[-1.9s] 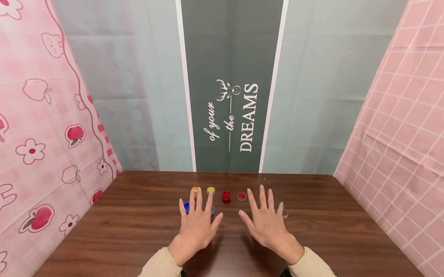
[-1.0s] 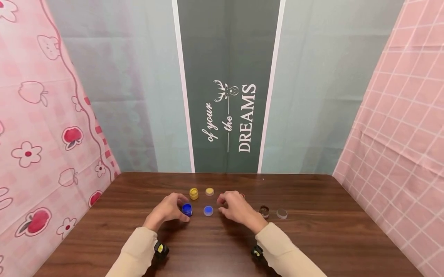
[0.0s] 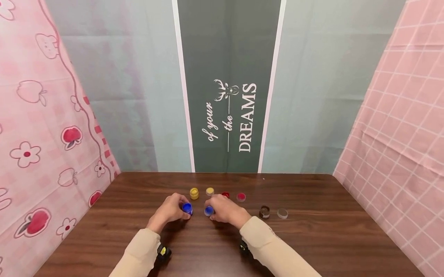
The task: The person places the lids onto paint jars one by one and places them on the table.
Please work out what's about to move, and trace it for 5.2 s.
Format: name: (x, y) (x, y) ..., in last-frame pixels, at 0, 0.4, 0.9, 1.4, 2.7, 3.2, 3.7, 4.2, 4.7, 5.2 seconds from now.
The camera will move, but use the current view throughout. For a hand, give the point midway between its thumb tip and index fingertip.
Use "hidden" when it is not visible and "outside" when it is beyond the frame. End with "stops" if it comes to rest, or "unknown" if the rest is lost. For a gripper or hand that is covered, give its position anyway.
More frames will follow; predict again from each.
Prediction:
blue paint jar: (187, 209) (192, 207) (205, 211) (211, 215) (217, 220) (218, 220) (218, 224) (219, 229) stops
clear lid with blue center: (209, 211) (216, 213) (229, 216) (233, 215) (232, 216) (227, 217) (226, 220) (226, 225) stops
left hand: (192, 215) (197, 214) (211, 217) (218, 222) (224, 227) (225, 229) (226, 232) (227, 237) stops
right hand: (211, 216) (216, 218) (229, 222) (233, 219) (233, 221) (230, 222) (228, 226) (228, 231) stops

